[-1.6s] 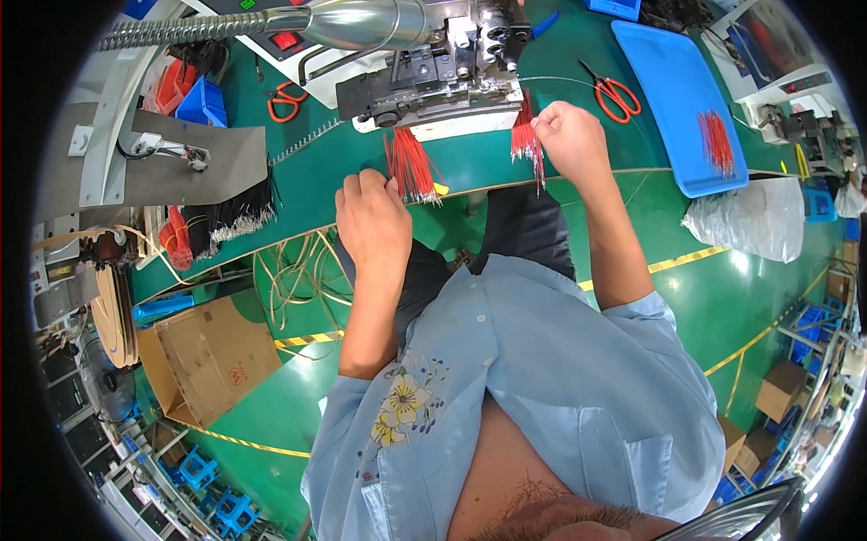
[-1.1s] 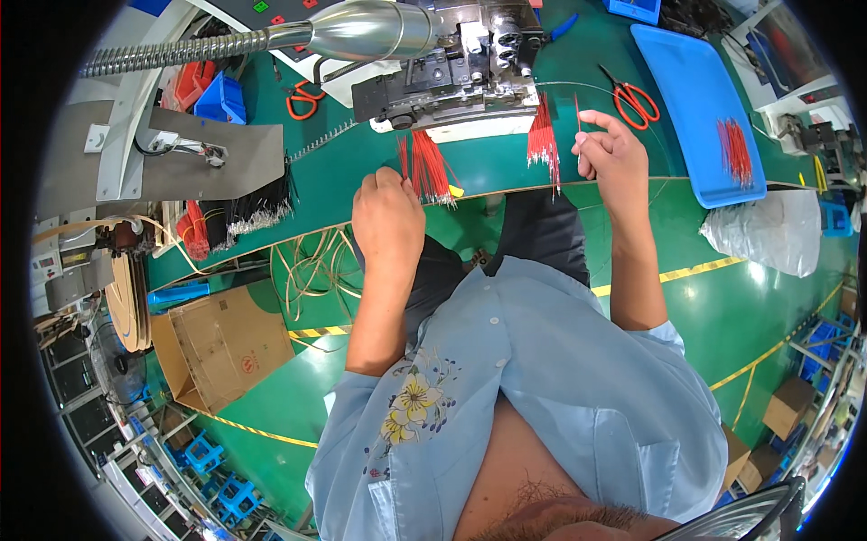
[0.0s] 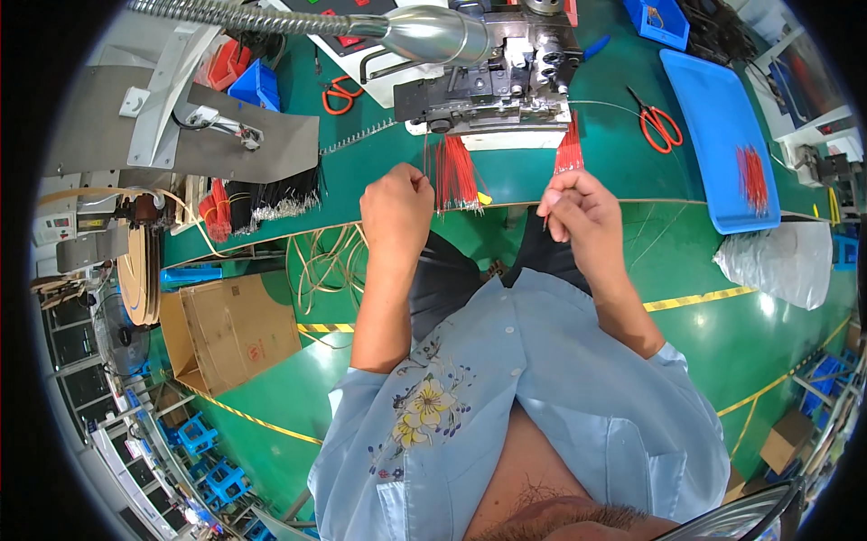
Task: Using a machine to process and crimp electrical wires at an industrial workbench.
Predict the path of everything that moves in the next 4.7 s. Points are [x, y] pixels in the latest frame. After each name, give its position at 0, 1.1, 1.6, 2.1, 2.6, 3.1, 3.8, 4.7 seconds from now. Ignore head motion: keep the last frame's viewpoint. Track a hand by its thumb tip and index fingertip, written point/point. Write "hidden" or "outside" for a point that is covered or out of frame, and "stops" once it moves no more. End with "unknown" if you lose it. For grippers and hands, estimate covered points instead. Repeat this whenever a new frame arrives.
short red wire: [549, 214] [501, 224] [511, 231] [542, 204] [547, 168] [536, 204] [535, 249] [550, 150]
short red wire: [424, 165] [500, 224] [511, 231] [543, 204] [549, 169] [537, 204] [536, 247] [551, 150]
left hand: [421, 182]/[418, 184] [496, 211]/[495, 209] [504, 196]/[508, 196] [506, 171]/[518, 174] [509, 186]/[524, 198] [506, 167]/[521, 170] [515, 208]/[530, 208] [507, 197]/[519, 198]
right hand: [551, 195]/[551, 195] [503, 225]/[501, 227] [509, 222]/[506, 229] [537, 170]/[534, 186] [547, 133]/[540, 146] [532, 179]/[533, 186] [534, 229]/[537, 232] [552, 118]/[550, 126]

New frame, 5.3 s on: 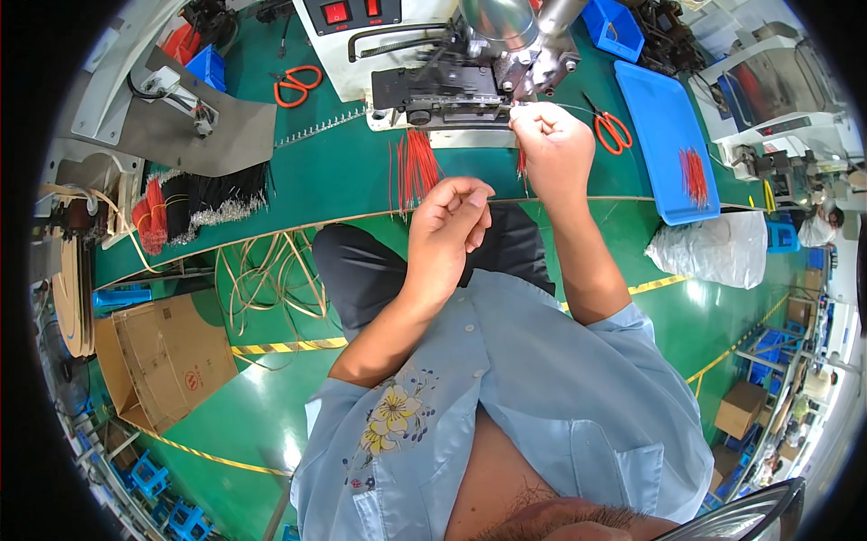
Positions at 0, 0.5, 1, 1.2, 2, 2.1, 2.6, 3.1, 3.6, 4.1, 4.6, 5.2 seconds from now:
short red wire: [522, 153] [553, 160] [675, 172] stops
short red wire: [522, 153] [553, 160] [675, 172] stops
short red wire: hidden hidden hidden hidden [536, 170] [542, 172] [551, 159] [520, 216] [517, 193] [502, 191] stops
short red wire: hidden hidden hidden hidden [398, 169] [401, 175] [439, 194] [504, 218] [506, 204] [499, 195] stops
right hand: [521, 113]/[519, 123] [556, 139]/[552, 143] [684, 157]/[688, 160] [626, 178]/[631, 180] [533, 147]/[542, 154] [539, 141]/[547, 154] [559, 131]/[560, 141] [527, 173]/[525, 179] [526, 168]/[524, 174] [510, 187]/[500, 186] [507, 187]/[499, 189] [508, 176]/[500, 185]

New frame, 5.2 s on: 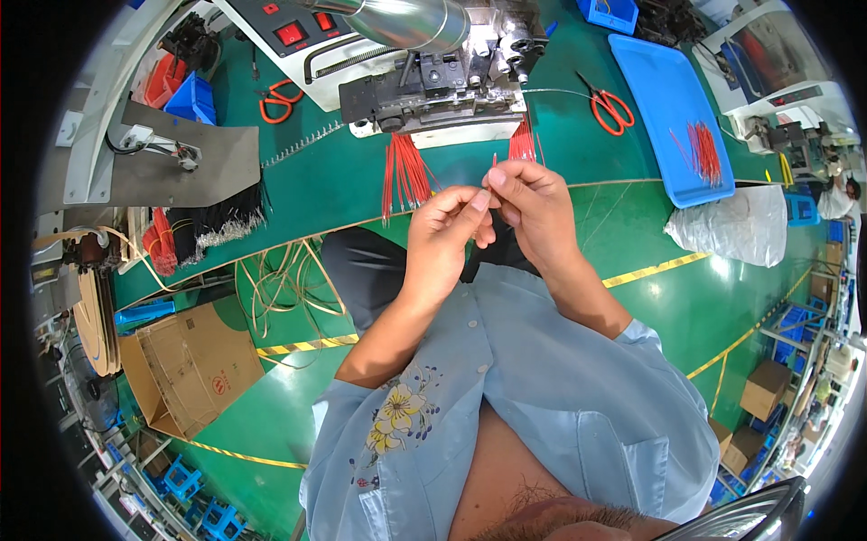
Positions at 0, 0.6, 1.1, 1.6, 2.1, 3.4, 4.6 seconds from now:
short red wire: [490, 192] [493, 157] [498, 201] [504, 247] [485, 217] [507, 144] [682, 136]
short red wire: [489, 193] [493, 157] [498, 201] [504, 247] [485, 217] [507, 144] [682, 136]
left hand: [482, 196]/[492, 202] [478, 196]/[484, 195] [466, 155]/[480, 157] [479, 198]/[484, 194] [464, 188]/[466, 183] [476, 189]/[493, 195] [576, 261]/[585, 222]
right hand: [496, 172]/[489, 181] [498, 123]/[493, 133] [488, 167]/[488, 177] [490, 217]/[494, 223] [480, 200]/[482, 202] [502, 111]/[494, 116] [675, 143]/[677, 143]

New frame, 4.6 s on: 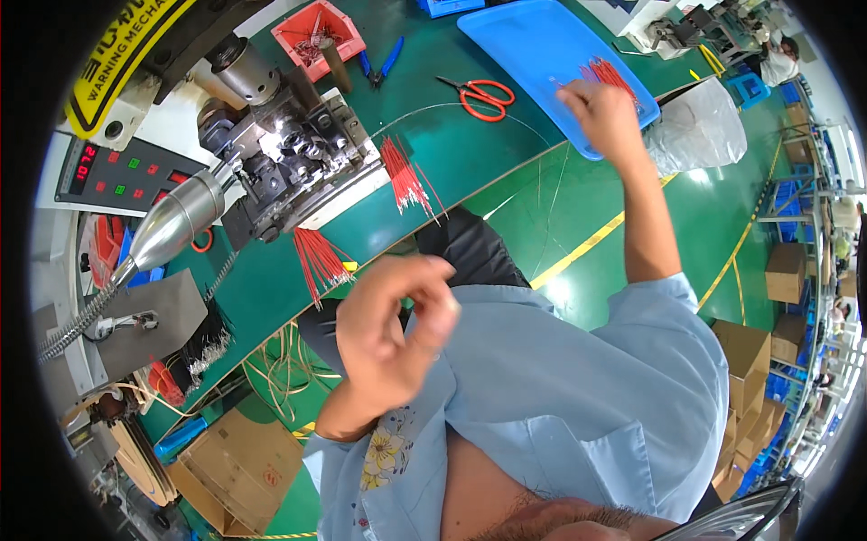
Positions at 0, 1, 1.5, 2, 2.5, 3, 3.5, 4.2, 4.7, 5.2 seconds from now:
short red wire: hidden [407, 206] [401, 194] [411, 179] [409, 175] [357, 283] [354, 290] [378, 315] [390, 350] [354, 221]
short red wire: hidden hidden hidden [299, 257] [288, 261] [366, 274] [380, 281] [396, 297] [408, 320] [374, 205]
left hand: [448, 302]/[439, 262] [376, 320]/[372, 310] [308, 272]/[296, 270] [304, 269]/[300, 275] [293, 276]/[292, 281] [377, 293]/[380, 294] [387, 292]/[390, 288] [371, 268]/[373, 263] [368, 280]/[374, 277] [347, 248]/[371, 238]
right hand: [562, 97]/[566, 94] [537, 141]/[538, 131] [442, 179]/[448, 165] [440, 166]/[451, 164] [443, 164]/[446, 158] [383, 255]/[383, 260] [380, 265]/[378, 269] [384, 280]/[389, 285] [389, 294]/[394, 298] [361, 173]/[365, 182]

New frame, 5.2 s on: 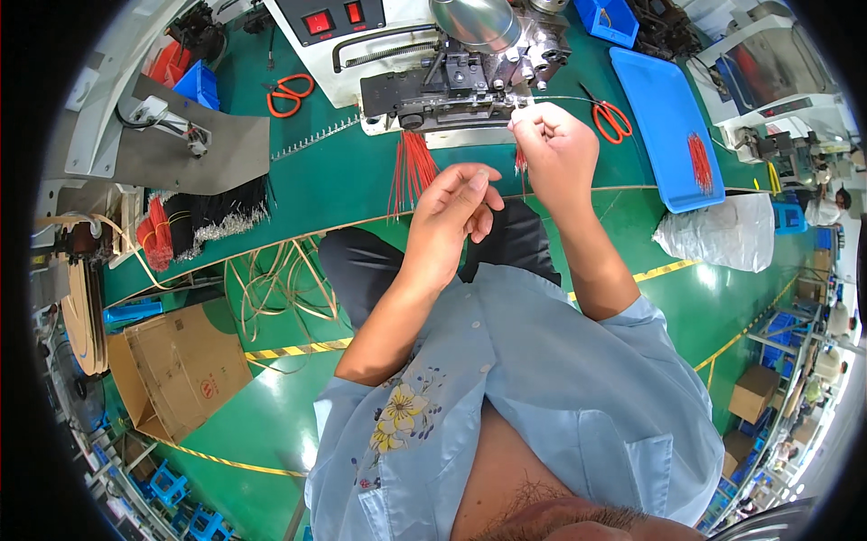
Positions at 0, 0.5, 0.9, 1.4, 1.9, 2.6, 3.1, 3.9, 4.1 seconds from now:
short red wire: [520, 151] [516, 149] [515, 152] [517, 156] [532, 215] [689, 164] stops
short red wire: [520, 151] [516, 149] [515, 152] [517, 156] [532, 215] [689, 164] stops
short red wire: hidden hidden hidden hidden hidden hidden [533, 159] [540, 140] [497, 180]
short red wire: hidden hidden hidden hidden hidden hidden [399, 163] [405, 178] [463, 191]
left hand: [478, 174]/[497, 178] [483, 177]/[501, 190] [486, 182]/[503, 196] [476, 176]/[495, 182] [503, 174]/[500, 171] [383, 180]/[368, 175] [399, 180]/[388, 178] [400, 199]/[390, 202] [455, 208]/[452, 213]
right hand: [520, 119]/[517, 129] [516, 114]/[515, 123] [515, 114]/[515, 121] [517, 130]/[511, 139] [517, 202]/[516, 204] [611, 171]/[613, 173] [530, 142]/[542, 147] [538, 157]/[533, 151] [500, 183]/[494, 184]

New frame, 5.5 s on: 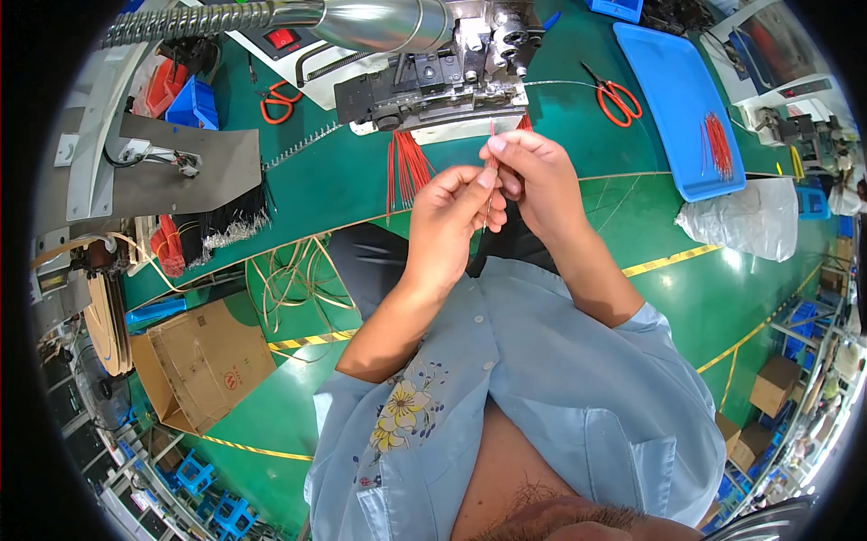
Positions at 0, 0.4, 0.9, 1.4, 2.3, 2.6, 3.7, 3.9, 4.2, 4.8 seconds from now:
short red wire: [492, 165] [492, 149] [492, 146] [494, 178] [515, 243] [521, 245] [509, 145] [510, 145] [509, 146] [500, 183]
short red wire: [490, 168] [492, 152] [492, 147] [494, 178] [515, 243] [521, 245] [509, 145] [510, 145] [509, 146] [500, 183]
left hand: [485, 170]/[499, 185] [486, 149]/[500, 163] [488, 150]/[500, 161] [471, 150]/[476, 149] [474, 201]/[485, 198] [457, 195]/[485, 194] [446, 175]/[464, 183] [446, 176]/[464, 184] [449, 179]/[468, 187] [444, 168]/[467, 171]
right hand: [497, 141]/[487, 156] [500, 123]/[488, 137] [498, 125]/[484, 133] [488, 150]/[485, 156] [495, 218]/[496, 223] [503, 217]/[504, 225] [505, 106]/[502, 110] [504, 105]/[502, 109] [503, 105]/[502, 111] [494, 157]/[492, 160]

